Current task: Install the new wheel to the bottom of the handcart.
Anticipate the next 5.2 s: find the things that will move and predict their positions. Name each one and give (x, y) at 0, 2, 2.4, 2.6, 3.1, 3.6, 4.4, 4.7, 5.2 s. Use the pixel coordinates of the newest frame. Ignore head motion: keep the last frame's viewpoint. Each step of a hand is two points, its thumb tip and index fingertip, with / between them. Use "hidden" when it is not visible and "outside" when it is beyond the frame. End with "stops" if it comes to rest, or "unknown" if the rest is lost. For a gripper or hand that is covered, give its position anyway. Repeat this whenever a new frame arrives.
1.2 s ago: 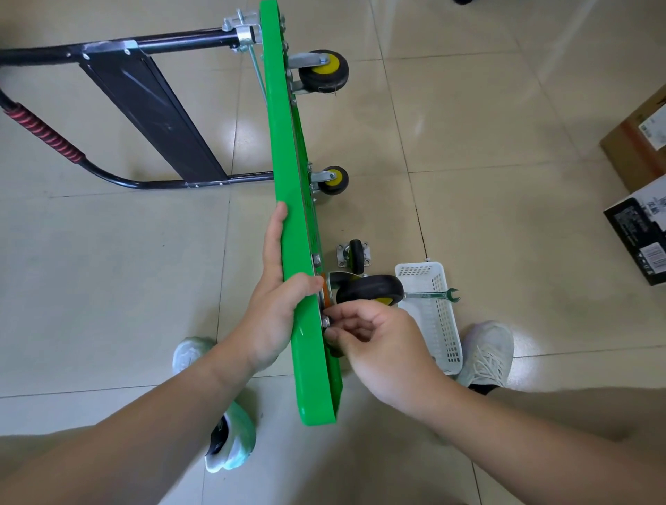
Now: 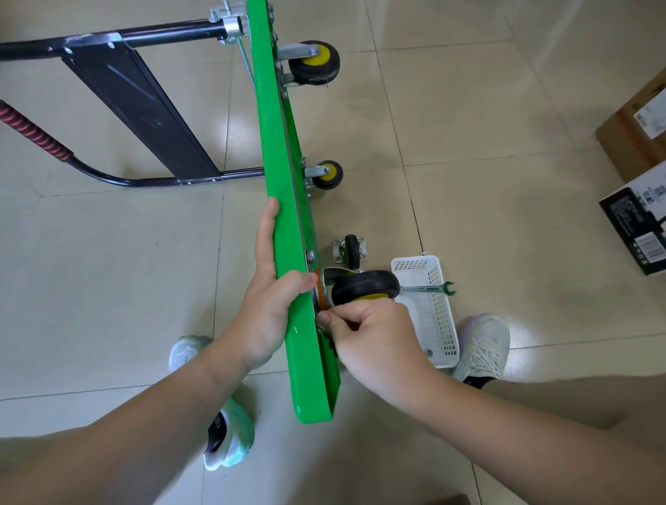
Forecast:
small steel nut: hidden hidden hidden (388, 328) (328, 324) hidden hidden hidden hidden
right hand: (321, 315)/(312, 322) (415, 357)/(414, 351) (408, 327)/(411, 326) (384, 341)/(384, 328) (326, 332)/(325, 325) (325, 331)/(321, 321) (321, 329)/(317, 326) stops

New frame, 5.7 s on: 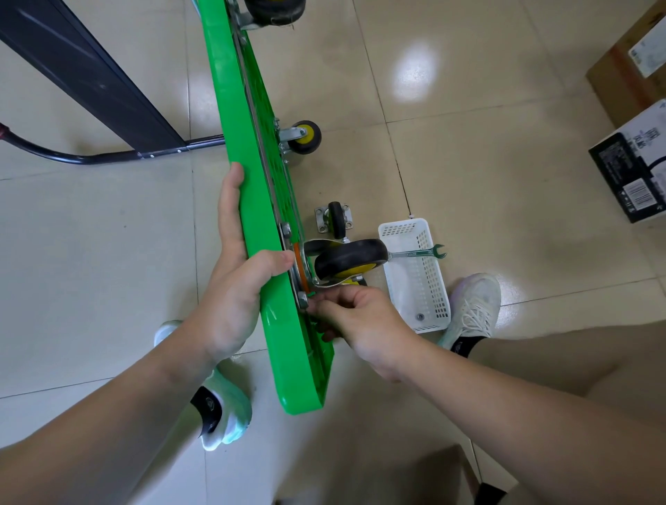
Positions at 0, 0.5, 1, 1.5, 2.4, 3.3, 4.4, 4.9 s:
right hand: (305, 304)/(304, 305) (305, 302)/(303, 307) (306, 302)/(304, 303) (336, 308)/(334, 293) (288, 246)/(293, 244) (284, 239)/(299, 249) (280, 232)/(294, 240) (286, 231)/(311, 246)

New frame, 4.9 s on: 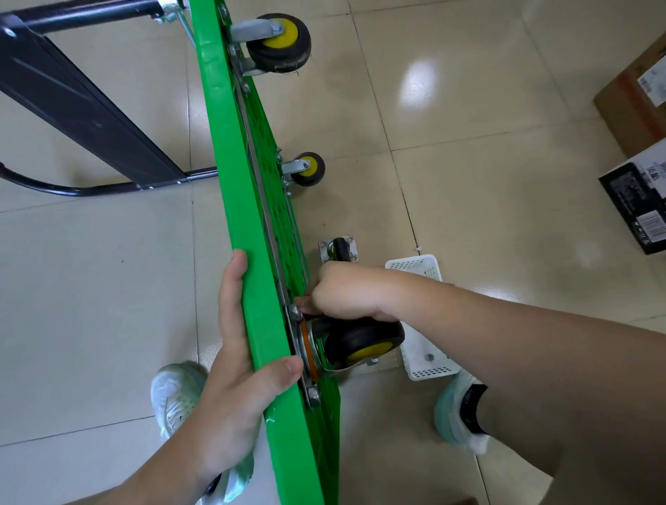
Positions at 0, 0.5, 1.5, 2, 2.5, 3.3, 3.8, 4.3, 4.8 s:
small steel nut: (429, 357) (429, 357) (429, 357) (422, 354) (412, 350) (393, 424) (340, 384) (322, 381) hidden
left hand: (303, 366)/(262, 256) (304, 368)/(261, 257) (299, 369)/(249, 250) unknown
right hand: (292, 298)/(319, 314) (292, 306)/(308, 314) (454, 313)/(453, 321) (434, 356)/(433, 353) (416, 352)/(407, 352) (403, 430)/(370, 406) (342, 383)/(336, 381) (316, 386)/(315, 377) (313, 376)/(312, 378)

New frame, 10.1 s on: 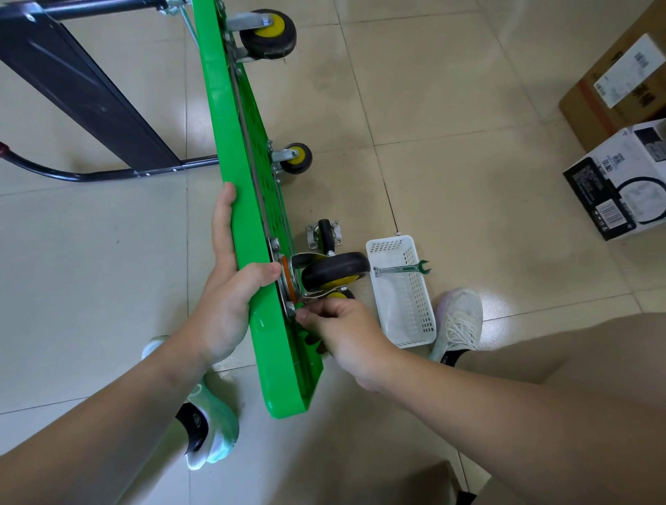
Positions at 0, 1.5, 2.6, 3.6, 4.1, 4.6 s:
silver open-end wrench: (402, 269) (409, 231) (339, 192) (276, 235) (243, 168) (270, 131)
left hand: (277, 272)/(240, 183) (277, 272)/(235, 182) (282, 266)/(224, 188) (268, 269)/(222, 209) (263, 268)/(232, 208) (261, 267)/(237, 205)
right hand: (293, 314)/(293, 319) (412, 227)/(404, 227) (326, 182)/(307, 204) (264, 250)/(246, 238) (242, 171)/(238, 171) (265, 104)/(263, 103)

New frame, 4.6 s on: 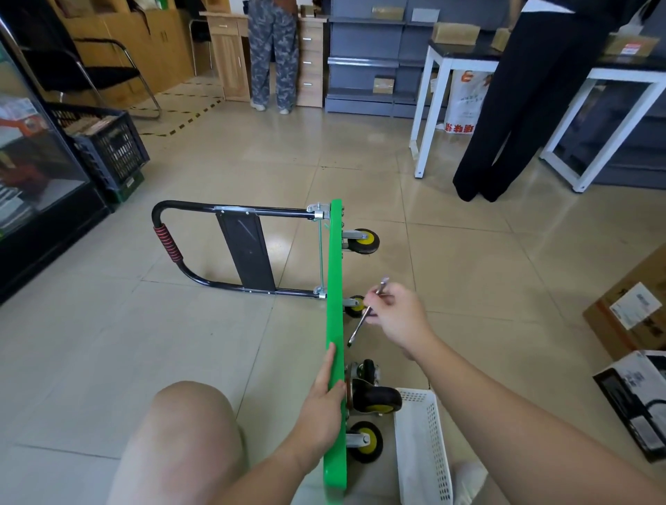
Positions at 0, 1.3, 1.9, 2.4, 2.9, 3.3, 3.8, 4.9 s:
silver open-end wrench: (367, 311) (352, 352) (354, 321) (377, 376) (359, 395) (351, 380) (355, 326) (358, 389)
right hand: (367, 297)/(366, 297) (349, 358)/(341, 353) (350, 311)/(348, 307) (369, 385)/(366, 371) (366, 391)/(347, 378) (352, 381)/(337, 367) (350, 323)/(348, 312) (356, 388)/(344, 374)

